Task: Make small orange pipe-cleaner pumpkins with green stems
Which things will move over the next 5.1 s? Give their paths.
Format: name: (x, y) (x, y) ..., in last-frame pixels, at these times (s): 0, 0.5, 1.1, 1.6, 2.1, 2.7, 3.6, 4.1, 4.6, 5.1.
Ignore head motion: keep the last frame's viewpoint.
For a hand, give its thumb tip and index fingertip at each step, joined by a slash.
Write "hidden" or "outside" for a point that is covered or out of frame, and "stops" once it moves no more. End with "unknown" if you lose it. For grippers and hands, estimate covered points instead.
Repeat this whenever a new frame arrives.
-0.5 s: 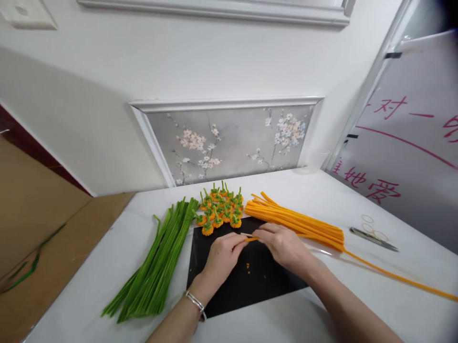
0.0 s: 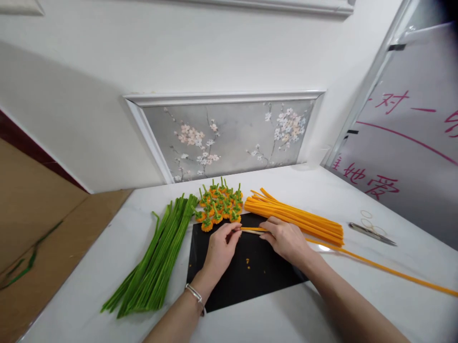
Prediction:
orange pipe cleaner: (342, 251) (343, 251) (348, 250) (352, 258) (355, 247) (352, 247) (313, 243) (255, 250) (322, 242) (307, 247)
thin wooden stick: (255, 232) (256, 238) (258, 247) (260, 259) (266, 271) (268, 255) (254, 235) (261, 254) (280, 263) (251, 237)
left hand: (239, 230)/(243, 226) (235, 225)/(239, 223) (251, 248)/(253, 252) (246, 252)/(240, 272) (255, 281)/(255, 283) (255, 262)/(250, 274) (241, 246)/(248, 247) (247, 257)/(247, 263) (258, 267)/(265, 255) (235, 245)/(239, 244)
right hand: (264, 232)/(260, 227) (264, 235)/(266, 236) (261, 240)/(259, 246) (263, 238)/(256, 244) (262, 255)/(255, 261) (257, 250)/(251, 255) (263, 248)/(258, 254) (257, 245)/(258, 243) (262, 257)/(266, 264) (258, 262)/(263, 269)

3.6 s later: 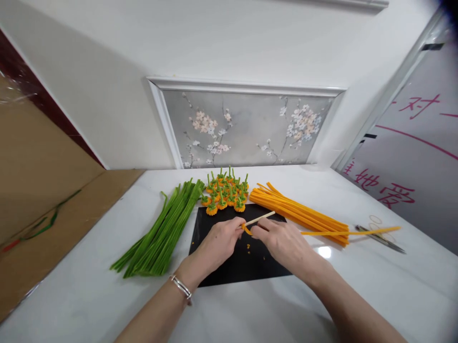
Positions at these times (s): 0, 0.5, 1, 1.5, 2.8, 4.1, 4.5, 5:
orange pipe cleaner: (315, 233) (255, 234) (325, 231) (308, 235) (256, 247) (256, 246) (255, 232) (263, 233)
thin wooden stick: (255, 220) (261, 239) (279, 246) (252, 222) (256, 220) (257, 219) (256, 228) (270, 237)
left hand: (242, 228)/(248, 230) (246, 240)/(246, 245) (257, 248)/(265, 238) (236, 227)/(240, 227) (239, 227)/(245, 224) (238, 226)/(251, 218) (241, 231)/(253, 225) (248, 239)/(263, 237)
right hand: (262, 234)/(257, 238) (258, 228)/(259, 228) (261, 240)/(265, 248) (257, 243)/(261, 252) (258, 255)/(271, 265) (258, 252)/(267, 262) (261, 229)/(258, 230) (265, 231)/(266, 241)

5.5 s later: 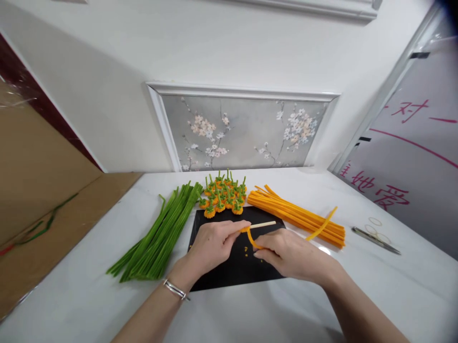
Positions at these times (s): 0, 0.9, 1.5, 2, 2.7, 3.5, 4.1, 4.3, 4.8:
orange pipe cleaner: (254, 245) (254, 234) (253, 240) (259, 231) (251, 227) (259, 231) (258, 236) (255, 241) (261, 238)
thin wooden stick: (254, 226) (260, 230) (252, 233) (263, 244) (250, 223) (254, 235) (248, 231) (250, 235) (271, 252)
left hand: (237, 231)/(251, 225) (241, 235)/(254, 229) (232, 234)/(246, 229) (238, 241)/(255, 240) (231, 231)/(239, 231) (250, 238)/(252, 247) (241, 236)/(245, 233) (243, 239)/(243, 237) (258, 254)/(259, 245)
right hand: (258, 250)/(270, 261) (258, 243)/(265, 253) (263, 238)/(261, 243) (263, 222)/(262, 228) (260, 226)/(256, 230) (261, 230)/(253, 233) (267, 234)/(261, 228) (260, 240)/(264, 243) (266, 227)/(265, 234)

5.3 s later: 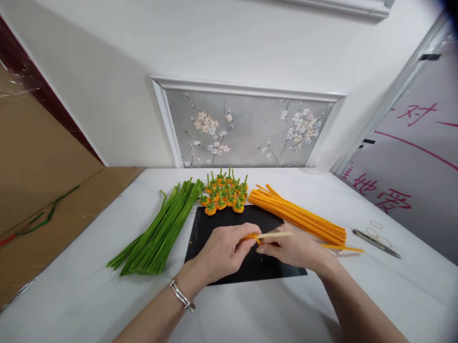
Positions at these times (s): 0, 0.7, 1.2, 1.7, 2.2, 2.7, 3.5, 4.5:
orange pipe cleaner: (257, 238) (254, 243) (265, 242) (247, 236) (248, 239) (256, 234) (253, 237) (258, 239)
thin wooden stick: (268, 235) (256, 236) (273, 251) (251, 220) (251, 224) (263, 239) (256, 228) (265, 240)
left hand: (251, 240)/(261, 240) (243, 239)/(250, 230) (256, 252)/(262, 242) (238, 227)/(249, 219) (242, 228)/(250, 221) (243, 240)/(255, 223) (243, 231)/(253, 224) (249, 241)/(261, 237)
right hand: (261, 246)/(270, 258) (264, 241)/(266, 252) (265, 227)/(266, 233) (257, 243)/(261, 256) (258, 247)/(267, 259) (265, 224)/(261, 228) (260, 251)/(276, 264) (262, 233)/(273, 245)

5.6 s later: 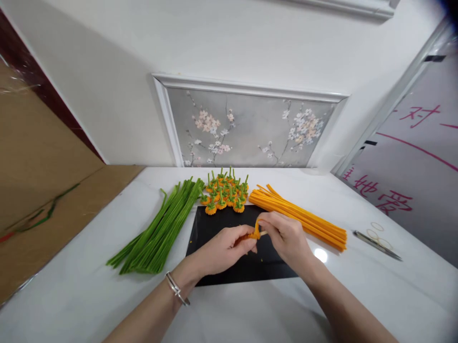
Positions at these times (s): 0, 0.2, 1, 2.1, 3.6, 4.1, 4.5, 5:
thin wooden stick: (260, 233) (259, 237) (253, 231) (254, 231) (248, 224) (262, 239) (256, 227) (254, 229)
left hand: (255, 240)/(257, 251) (256, 236)/(252, 253) (250, 235)/(252, 236) (248, 235)/(253, 237) (241, 228)/(246, 222) (249, 240)/(259, 229) (244, 231)/(257, 223) (246, 233)/(256, 226)
right hand: (262, 220)/(257, 226) (261, 226)/(253, 232) (263, 225)/(255, 229) (265, 224)/(256, 227) (264, 235)/(263, 245) (265, 218)/(267, 228) (262, 243)/(277, 257) (262, 240)/(266, 254)

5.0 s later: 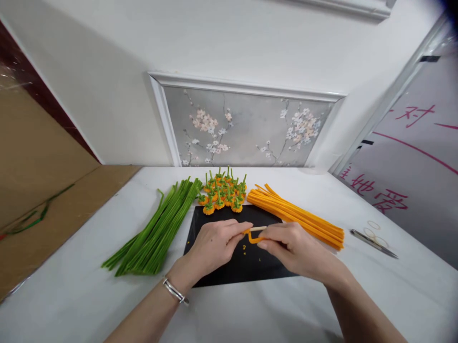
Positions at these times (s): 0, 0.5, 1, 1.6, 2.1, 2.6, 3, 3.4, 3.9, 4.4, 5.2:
orange pipe cleaner: (250, 239) (255, 235) (258, 235) (254, 250) (241, 225) (243, 233) (255, 235) (250, 236) (245, 231) (239, 235) (259, 234)
thin wooden stick: (252, 230) (257, 239) (253, 230) (250, 232) (238, 215) (240, 223) (254, 242) (254, 238) (240, 218) (233, 217) (257, 248)
left hand: (243, 234)/(253, 226) (251, 241)/(250, 246) (247, 234)/(255, 230) (243, 238)/(250, 242) (234, 220)/(241, 214) (233, 226)/(237, 229) (250, 245)/(247, 248) (248, 239)/(251, 237) (236, 222)/(242, 217) (229, 221)/(235, 219) (256, 251)/(255, 254)
right hand: (260, 241)/(264, 254) (264, 218)/(263, 227) (260, 241)/(260, 239) (255, 230)/(253, 239) (253, 238)/(256, 250) (253, 239)/(249, 244) (261, 220)/(258, 224) (263, 233)/(261, 245) (258, 249)/(251, 242) (259, 254)/(265, 269) (266, 209)/(265, 214)

